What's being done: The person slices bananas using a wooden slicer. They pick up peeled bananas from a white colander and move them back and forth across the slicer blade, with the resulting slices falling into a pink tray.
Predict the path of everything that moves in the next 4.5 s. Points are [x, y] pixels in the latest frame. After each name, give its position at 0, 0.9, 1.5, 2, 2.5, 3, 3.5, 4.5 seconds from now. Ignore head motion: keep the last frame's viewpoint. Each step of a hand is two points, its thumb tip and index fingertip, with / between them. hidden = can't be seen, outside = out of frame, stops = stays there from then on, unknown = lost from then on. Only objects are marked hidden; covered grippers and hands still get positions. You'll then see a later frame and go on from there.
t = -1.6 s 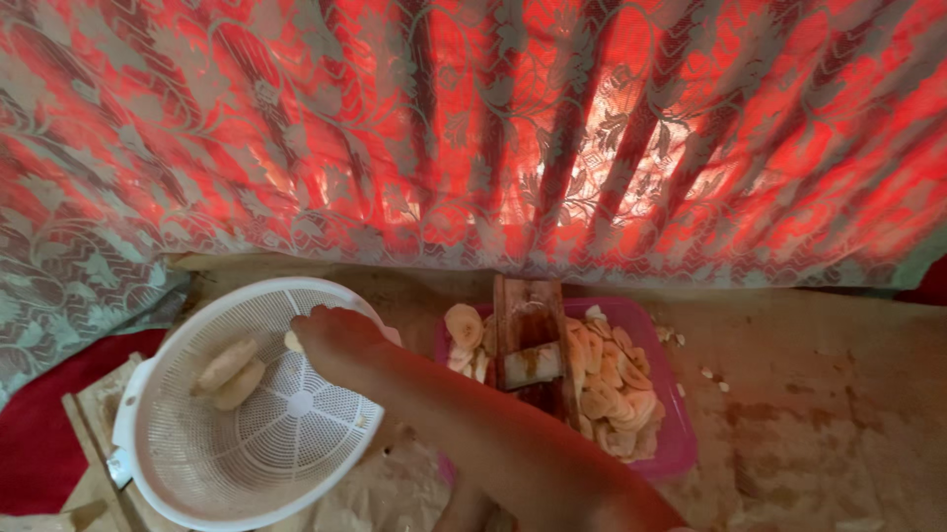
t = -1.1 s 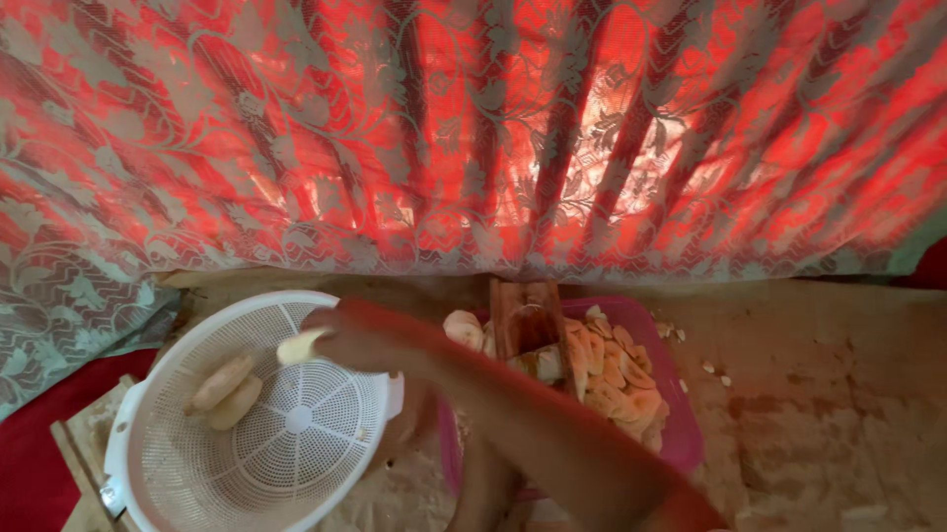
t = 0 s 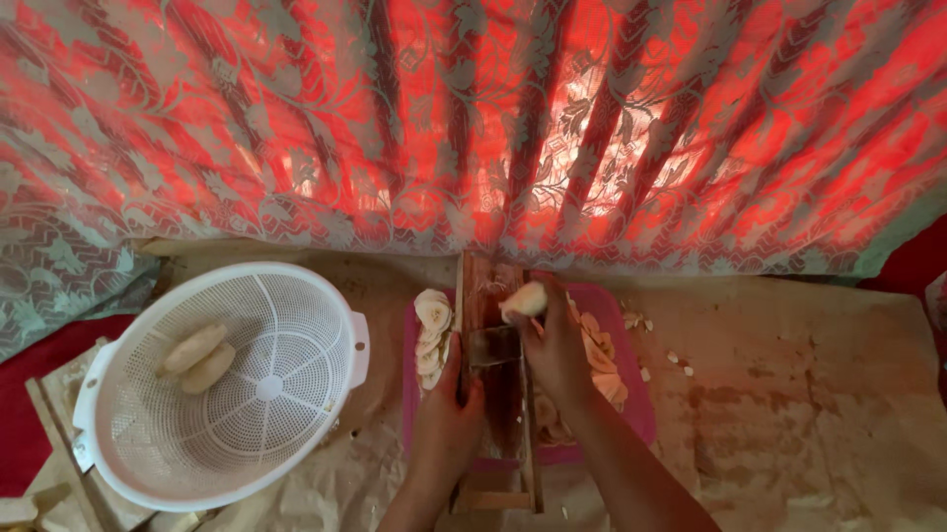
peeled banana: [524, 301] [520, 391] [524, 360] [562, 379] [568, 306] [579, 333] [574, 387] [580, 408]
wooden slicer with metal blade: [496, 375] [491, 374] [493, 375] [528, 376] [553, 389] [557, 386] stops
left hand: [476, 386]/[448, 336] [477, 376]/[448, 326] [476, 379]/[451, 327] [508, 382]/[485, 344] [530, 400]/[508, 357] [535, 391]/[510, 349] [534, 388]/[509, 346] [538, 396]/[511, 347]
right hand: [510, 317]/[533, 288] [507, 403]/[527, 366] [511, 370]/[535, 337] [552, 400]/[577, 353] [566, 322]/[580, 292] [575, 340]/[590, 311] [573, 397]/[582, 362] [579, 422]/[599, 376]

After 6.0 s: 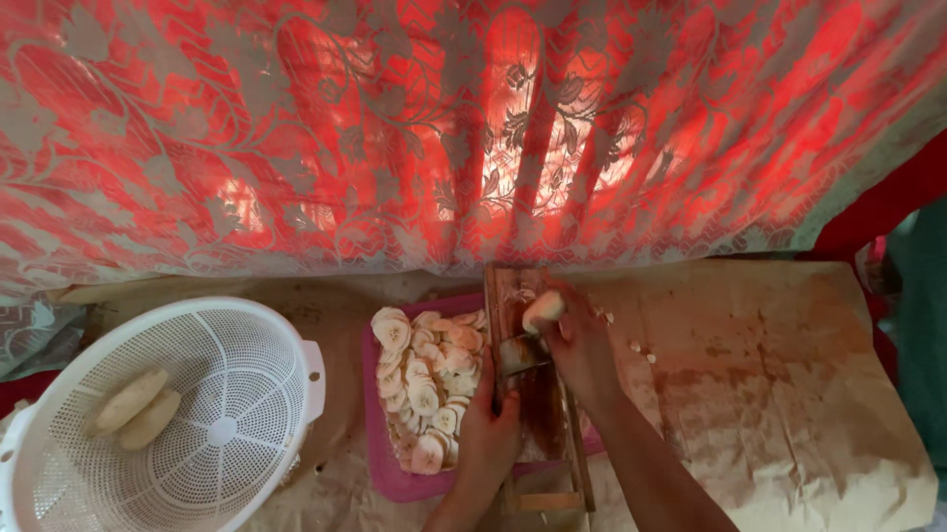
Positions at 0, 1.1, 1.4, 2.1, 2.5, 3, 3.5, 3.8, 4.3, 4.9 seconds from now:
peeled banana: [543, 310] [548, 341] [548, 363] [557, 412] [544, 328] [539, 306] [527, 369] [560, 303] [539, 387] [530, 332]
wooden slicer with metal blade: [533, 383] [533, 379] [535, 385] [532, 381] [531, 386] [530, 384] [455, 357] [463, 363] [522, 374] [528, 383]
left hand: [511, 392]/[483, 345] [512, 398]/[487, 353] [513, 395]/[486, 351] [512, 398]/[487, 353] [511, 395]/[485, 350] [505, 397]/[485, 353] [435, 356]/[451, 323] [440, 359]/[446, 327] [504, 381]/[482, 344] [507, 389]/[481, 346]
right hand: [537, 319]/[552, 286] [543, 353]/[558, 318] [546, 378]/[560, 343] [553, 412]/[564, 372] [536, 333]/[550, 302] [535, 319]/[552, 287] [526, 385]/[527, 348] [552, 311]/[565, 285] [536, 399]/[546, 368] [533, 341]/[537, 311]

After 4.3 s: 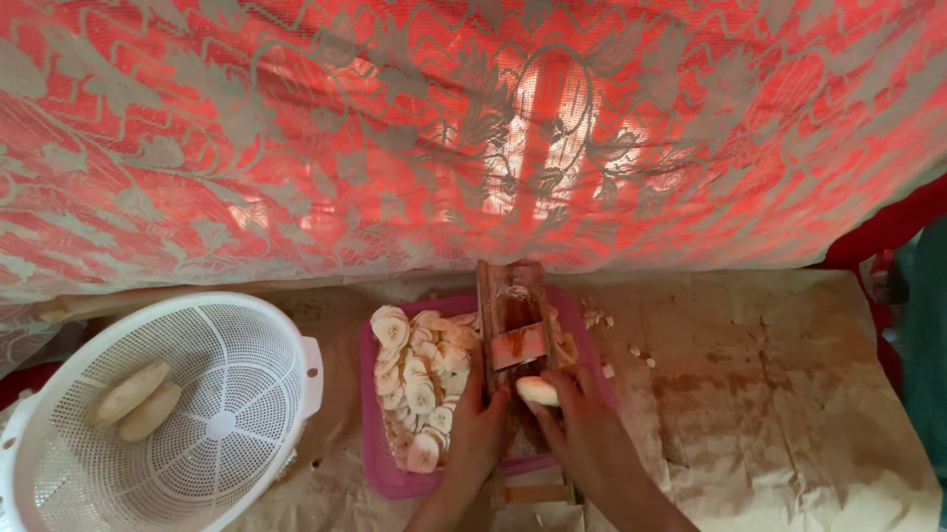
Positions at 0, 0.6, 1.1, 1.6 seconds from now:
peeled banana: [539, 392] [531, 337] [534, 300] [546, 326]
right hand: [534, 404]/[546, 373] [534, 346]/[538, 316] [531, 311]/[538, 287] [547, 335]/[552, 310]

